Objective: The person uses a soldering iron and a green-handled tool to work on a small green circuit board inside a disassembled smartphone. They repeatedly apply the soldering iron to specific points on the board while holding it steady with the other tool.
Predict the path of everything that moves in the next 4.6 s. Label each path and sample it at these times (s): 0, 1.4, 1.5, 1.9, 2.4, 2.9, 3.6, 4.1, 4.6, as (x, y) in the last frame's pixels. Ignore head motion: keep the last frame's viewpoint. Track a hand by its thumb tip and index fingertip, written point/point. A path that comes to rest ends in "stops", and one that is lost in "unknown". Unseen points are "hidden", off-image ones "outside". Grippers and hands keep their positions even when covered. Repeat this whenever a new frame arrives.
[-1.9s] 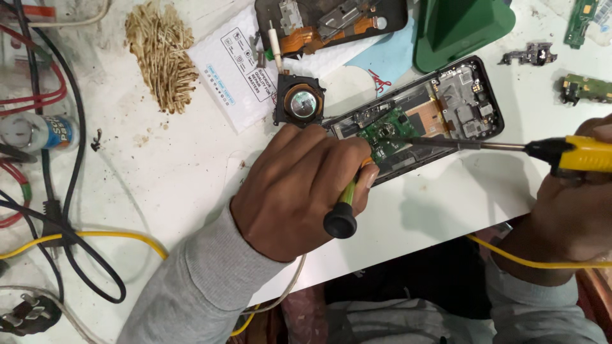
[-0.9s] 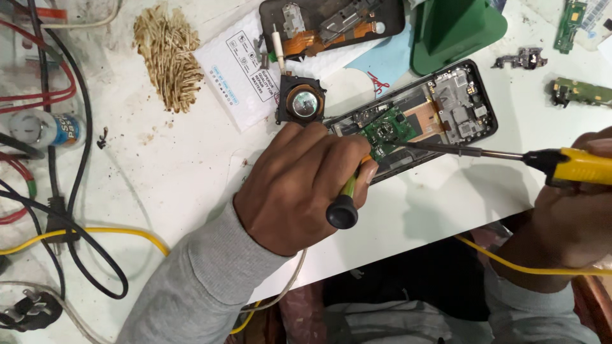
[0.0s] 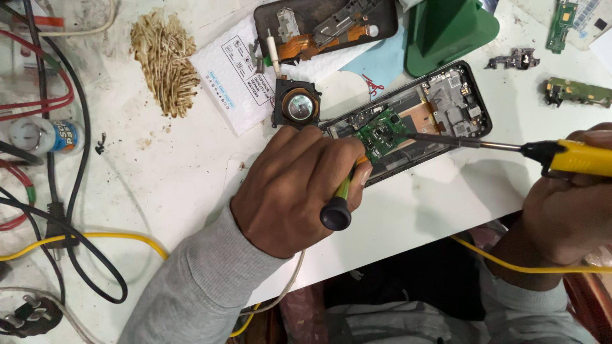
yellow soldering iron: (557, 155) (543, 179) (542, 179) (546, 177) (543, 177) (544, 178) (541, 177) (543, 176) (543, 164)
left hand: (361, 162)/(345, 165) (360, 162)/(357, 149) (360, 163)/(357, 150) (360, 162)/(354, 152) (360, 162)/(354, 152) (360, 162)/(354, 152) (361, 160)/(353, 153) (360, 162)/(354, 152) (361, 164)/(353, 157)
right hand: (581, 160)/(574, 160) (564, 170)/(569, 170) (564, 169)/(569, 170) (561, 169)/(568, 171) (559, 167)/(567, 170) (555, 165)/(565, 170) (554, 162)/(566, 168) (549, 158)/(562, 164) (547, 159)/(549, 169)

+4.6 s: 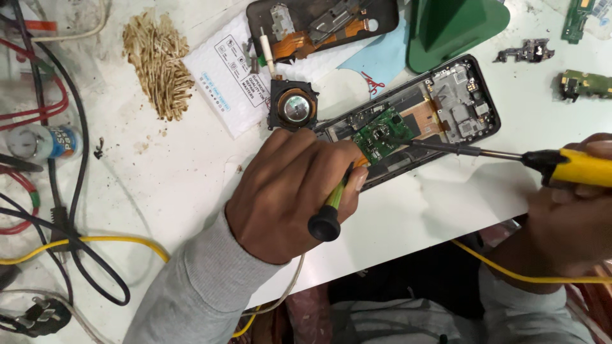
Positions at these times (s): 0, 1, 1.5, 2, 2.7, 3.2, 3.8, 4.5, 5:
yellow soldering iron: (558, 164) (566, 185) (568, 175) (606, 118) (561, 179) (541, 178) (538, 189) (545, 177) (525, 205)
green-handled screwdriver with black cap: (335, 199) (331, 187) (333, 187) (333, 185) (336, 190) (338, 188) stops
left hand: (356, 170)/(347, 163) (356, 170)/(349, 165) (358, 173)/(346, 180) (359, 172)/(349, 170) (363, 170)/(356, 165) stops
right hand: (562, 159)/(565, 170) outside/(606, 185) outside outside outside outside outside outside outside

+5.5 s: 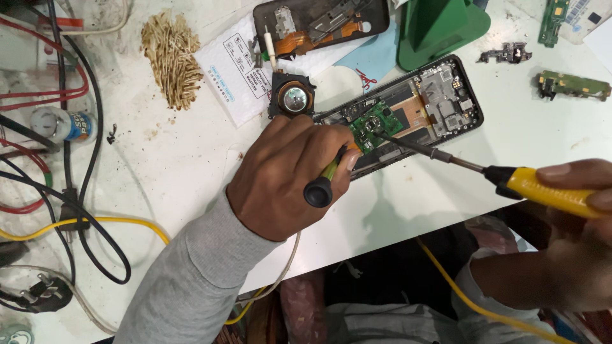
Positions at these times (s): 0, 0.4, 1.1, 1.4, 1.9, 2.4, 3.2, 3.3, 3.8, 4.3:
yellow soldering iron: (521, 183) (536, 172) (516, 185) (514, 184) (531, 161) (504, 202) (539, 170) (531, 174) (544, 171) (535, 181)
right hand: (598, 215)/outside (600, 201)/outside (573, 205)/(587, 197) (581, 205)/(588, 194) (552, 181)/(568, 157) (515, 233)/(556, 196) (540, 200)/(585, 174) (539, 201)/(584, 175) (546, 197)/(585, 175) (551, 203)/(585, 184)

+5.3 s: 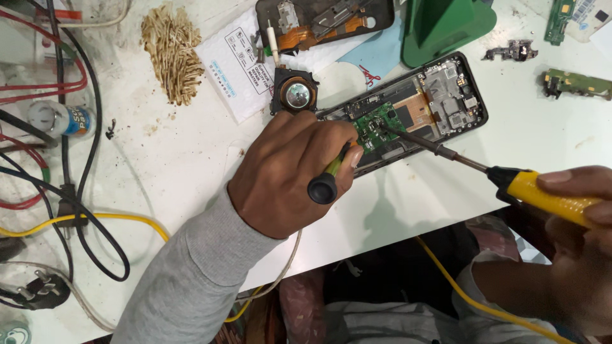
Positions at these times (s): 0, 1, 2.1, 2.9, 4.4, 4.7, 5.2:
yellow soldering iron: (521, 186) (540, 170) outside outside outside outside outside
green-handled screwdriver with black cap: (333, 168) (326, 167) (389, 149) (389, 146) (390, 144) (389, 146) (370, 157)
left hand: (352, 149)/(344, 145) (346, 152)/(339, 146) (376, 158)/(367, 141) (368, 149)/(366, 121) (376, 142)/(369, 122) (373, 145)/(369, 119) (365, 176)/(353, 138)
right hand: (561, 212)/(582, 198) (578, 183)/(586, 176) outside outside outside outside outside

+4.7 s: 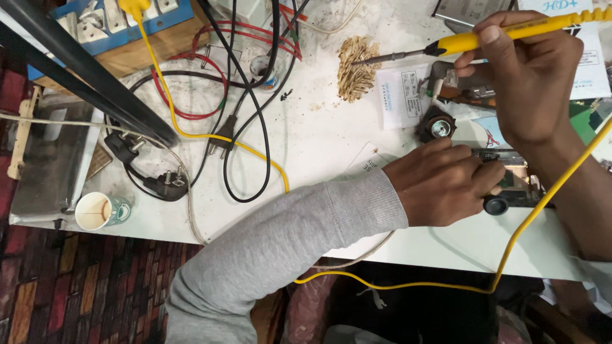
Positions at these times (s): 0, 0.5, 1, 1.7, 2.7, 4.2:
yellow soldering iron: (459, 43) (527, 30) outside (608, 305) (565, 283) (567, 301)
green-handled screwdriver with black cap: (494, 197) (488, 194) (419, 188) (456, 212) (454, 217) (457, 219)
left hand: (479, 192)/(487, 172) (472, 208)/(484, 175) (435, 184)/(432, 183) (470, 207)/(472, 202) stops
right hand: (484, 28)/(474, 35) outside/(544, 5) outside (611, 320)/outside (554, 330)/(604, 313) outside/(588, 323)

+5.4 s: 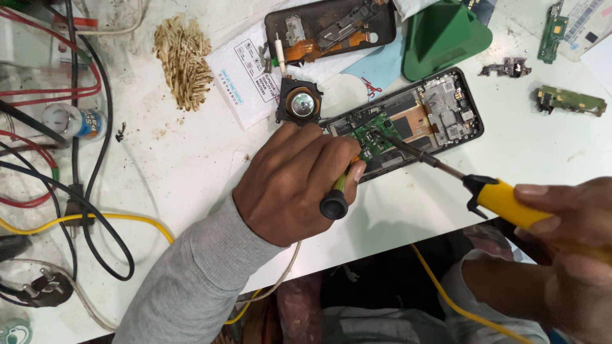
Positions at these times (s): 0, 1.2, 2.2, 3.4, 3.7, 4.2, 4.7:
yellow soldering iron: (497, 198) (526, 167) (516, 188) (513, 196) (513, 183) (521, 167) (531, 183)
right hand: (522, 260)/(537, 228) outside/(599, 169) (583, 204)/(572, 199) (484, 268)/(563, 235) (574, 205)/(573, 186) (485, 241)/(574, 184) (490, 261)/(588, 197)

